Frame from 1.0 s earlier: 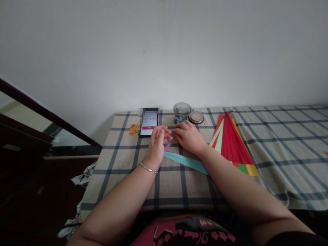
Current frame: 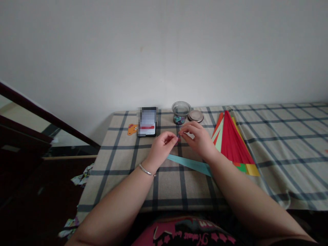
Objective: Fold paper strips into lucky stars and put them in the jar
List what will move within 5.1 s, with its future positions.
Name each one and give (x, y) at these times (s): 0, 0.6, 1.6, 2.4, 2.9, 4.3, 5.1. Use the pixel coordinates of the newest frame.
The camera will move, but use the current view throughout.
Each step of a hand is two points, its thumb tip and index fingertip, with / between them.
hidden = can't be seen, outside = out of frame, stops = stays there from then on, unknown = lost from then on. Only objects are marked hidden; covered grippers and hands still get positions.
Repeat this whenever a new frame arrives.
right hand: (182, 133)/(180, 134) (179, 134)/(179, 134) (181, 135)/(180, 136) (180, 137)/(179, 137) (180, 137)/(178, 138) (184, 131)/(187, 132) (183, 137)/(183, 141)

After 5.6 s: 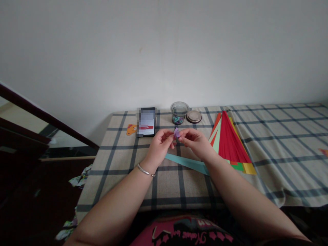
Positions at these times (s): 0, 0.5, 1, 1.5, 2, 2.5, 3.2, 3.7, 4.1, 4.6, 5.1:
left hand: (175, 135)/(173, 135) (179, 140)/(176, 134) (173, 134)/(173, 133) (175, 137)/(175, 137) (177, 137)/(177, 136) (175, 135)/(172, 134) (177, 136)/(175, 135) (178, 139)/(177, 135) (175, 137)/(176, 134) stops

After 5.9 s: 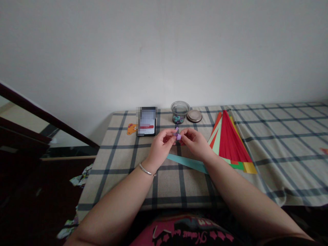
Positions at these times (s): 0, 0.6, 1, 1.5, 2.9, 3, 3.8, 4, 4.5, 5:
left hand: (176, 137)/(177, 132) (169, 136)/(172, 133) (178, 138)/(177, 136) (177, 138)/(178, 134) (178, 137)/(178, 133) (180, 137)/(178, 136) (178, 137)/(176, 138) stops

